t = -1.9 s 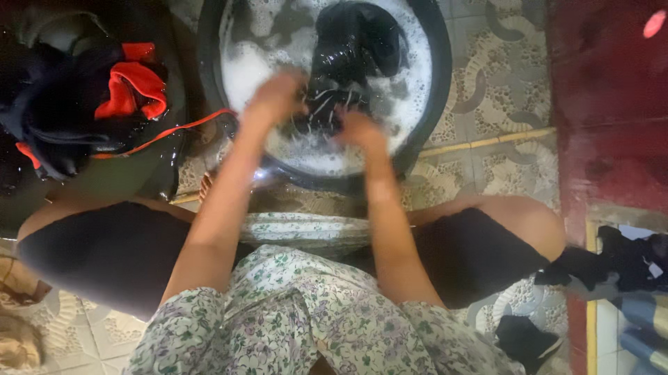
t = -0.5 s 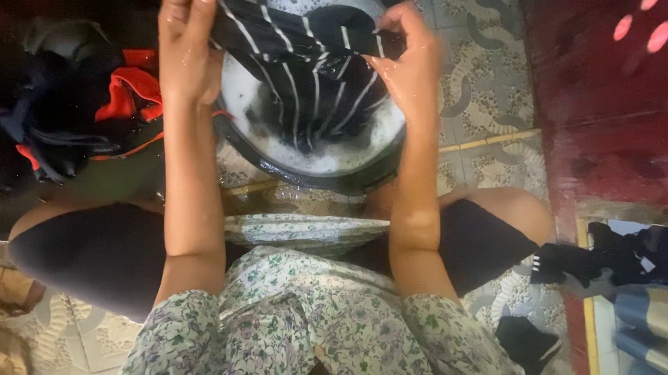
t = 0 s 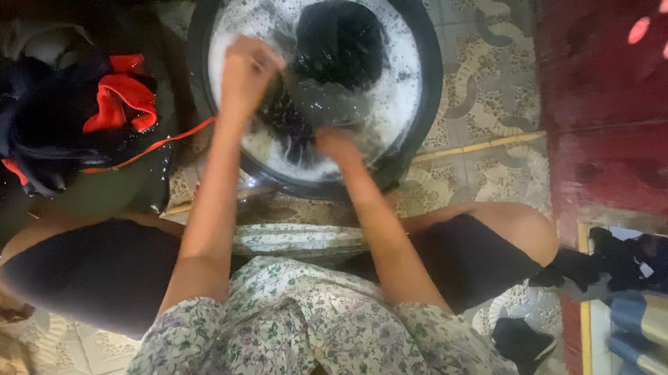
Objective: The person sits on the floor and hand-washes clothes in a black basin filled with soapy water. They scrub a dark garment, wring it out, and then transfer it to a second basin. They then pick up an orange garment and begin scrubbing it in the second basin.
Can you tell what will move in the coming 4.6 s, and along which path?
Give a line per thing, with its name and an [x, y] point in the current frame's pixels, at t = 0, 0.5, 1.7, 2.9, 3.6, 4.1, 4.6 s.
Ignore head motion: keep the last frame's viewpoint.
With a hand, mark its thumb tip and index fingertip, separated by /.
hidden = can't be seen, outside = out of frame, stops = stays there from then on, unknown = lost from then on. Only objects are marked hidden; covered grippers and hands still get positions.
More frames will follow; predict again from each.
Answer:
black garment with white stripes: [289, 117] hidden [304, 165] [340, 91] [316, 89] [327, 106] [73, 64]
left hand: [278, 64]/[269, 65] [302, 143]/[295, 133] [298, 146]/[297, 136] [337, 111]/[322, 68] [294, 76]/[320, 71] [323, 89]/[313, 76] [53, 85]/[70, 60]
right hand: [312, 148]/[320, 141] [315, 142]/[324, 129] [308, 158]/[313, 153] [367, 86]/[347, 74] [296, 98]/[320, 74] [337, 77]/[342, 75] [292, 143]/[286, 118]

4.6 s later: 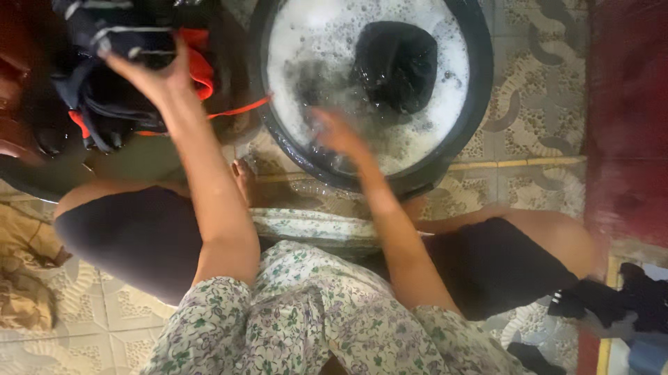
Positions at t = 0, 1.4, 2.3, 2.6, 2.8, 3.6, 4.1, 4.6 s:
black garment with white stripes: [127, 29] [115, 41] stops
small dark cloth: hidden [326, 131] [314, 108] [319, 122] [309, 107] [321, 100] [347, 122] [321, 107]
left hand: [105, 47]/[122, 27] [314, 96]/[305, 96] [306, 93]/[300, 96] [311, 99]/[306, 99] [296, 93]/[303, 91] [330, 109]/[328, 100] [313, 97]/[320, 99] [301, 75]/[310, 84]
right hand: [314, 134]/[312, 109] [332, 130]/[338, 124] [333, 127]/[336, 118] [326, 113]/[330, 101] [288, 126]/[294, 114] [325, 101]/[326, 91] [300, 110]/[301, 104] [299, 106]/[299, 102]

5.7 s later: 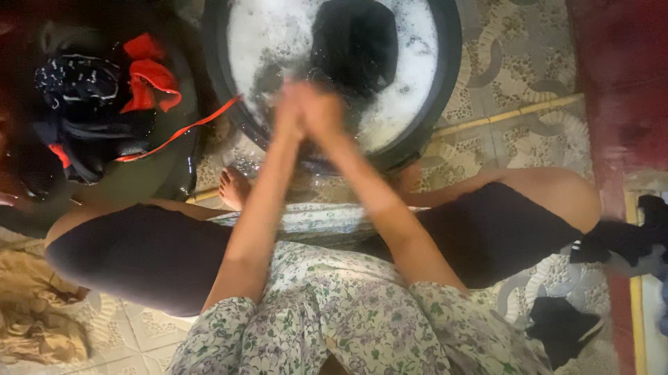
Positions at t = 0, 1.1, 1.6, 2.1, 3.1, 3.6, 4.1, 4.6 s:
small dark cloth: [339, 112] [325, 122] [311, 107] [315, 102] [319, 102] [310, 104] [321, 119] [322, 109]
left hand: [288, 79]/[304, 88] [311, 99]/[326, 107] [299, 73]/[308, 77] [276, 63]/[290, 79] [306, 80]/[314, 90] [290, 67]/[298, 82] [317, 112]/[320, 116] [298, 84]/[306, 82]
right hand: [295, 97]/[293, 87] [322, 100]/[323, 99] [305, 75]/[313, 76] [321, 77]/[330, 85] [322, 62]/[320, 65] [320, 71]/[323, 73] [312, 113]/[314, 106] [288, 97]/[287, 93]

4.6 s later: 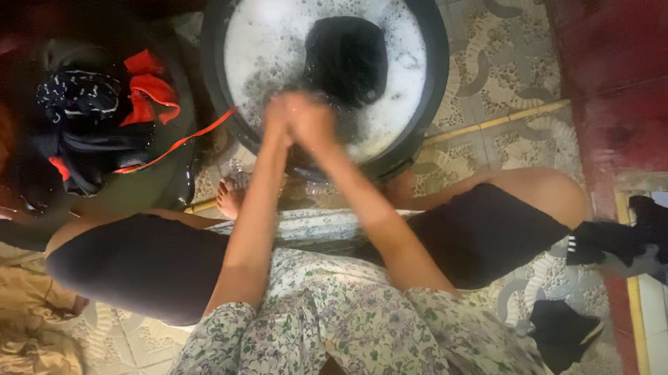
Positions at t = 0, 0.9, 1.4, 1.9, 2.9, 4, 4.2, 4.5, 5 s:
small dark cloth: [318, 117] [326, 140] [313, 121] [297, 115] [302, 99] [314, 106] [320, 130] [314, 123] [303, 108]
left hand: [294, 93]/[302, 92] [335, 143]/[344, 143] [279, 97]/[295, 97] [274, 79]/[282, 95] [277, 87]/[311, 87] [324, 104]/[329, 109] [320, 111]/[319, 120] [282, 95]/[302, 101] [278, 84]/[294, 92]
right hand: [283, 107]/[282, 103] [311, 118]/[311, 117] [267, 125]/[276, 109] [296, 101]/[298, 100] [281, 113]/[284, 105] [316, 101]/[310, 98] [318, 110]/[318, 101] [278, 120]/[281, 119] [293, 93]/[297, 99]

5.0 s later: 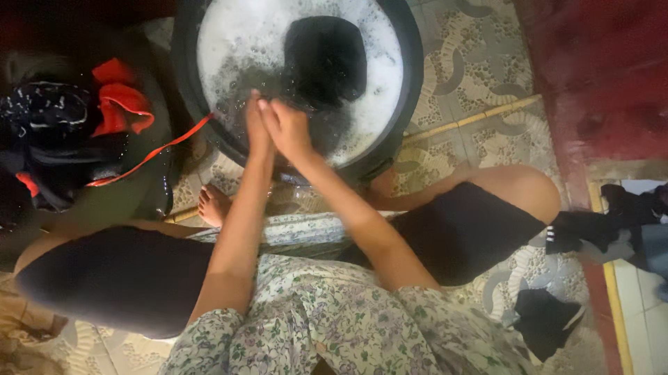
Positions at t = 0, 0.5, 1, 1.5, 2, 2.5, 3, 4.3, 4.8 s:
small dark cloth: [282, 117] [300, 120] [308, 127] [292, 120] [297, 122] [293, 132] [283, 126] [285, 117] [297, 109]
left hand: [256, 92]/[272, 100] [298, 106]/[300, 106] [268, 101]/[289, 108] [278, 97]/[291, 103] [274, 93]/[297, 104] [287, 103]/[279, 106] [266, 101]/[282, 102] [270, 96]/[270, 90] [281, 78]/[294, 84]
right hand: [271, 103]/[276, 109] [302, 101]/[297, 91] [271, 115]/[269, 110] [290, 83]/[290, 85] [300, 96]/[295, 92] [292, 110]/[289, 108] [273, 100]/[275, 100] [255, 115]/[262, 109] [277, 91]/[282, 84]

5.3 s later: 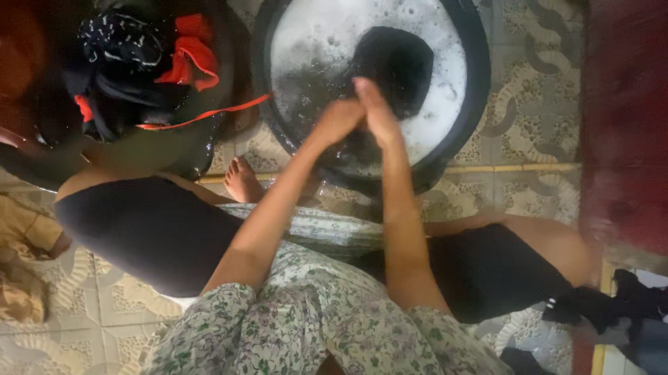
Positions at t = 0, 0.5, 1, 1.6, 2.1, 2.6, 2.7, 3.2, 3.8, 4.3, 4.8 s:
small dark cloth: [360, 135] [339, 134] [341, 124] [349, 139] [337, 136] [329, 122] [342, 113] [362, 105] [355, 102] hidden hidden
rounded plain black garment: [394, 70] [394, 70] [394, 70] [394, 70] [394, 70] [394, 70] [394, 70] [394, 70] [394, 70] [394, 70] [360, 70]
left hand: [357, 101]/[354, 114] [337, 105]/[330, 113] [331, 100]/[342, 102] [360, 117]/[359, 122] [340, 103]/[332, 114] [317, 94]/[332, 98] [327, 90]/[340, 92] [349, 82]/[352, 87] [345, 76]/[353, 85] [143, 66]/[150, 54] [366, 113]/[365, 87]
right hand: [364, 91]/[356, 89] [342, 118]/[344, 112] [344, 92]/[344, 95] [364, 94]/[354, 92] [343, 122]/[343, 117] [332, 99]/[332, 99] [361, 91]/[357, 95] [371, 77]/[385, 66] [347, 82]/[354, 77] [380, 81]/[414, 62] [374, 97]/[379, 76]

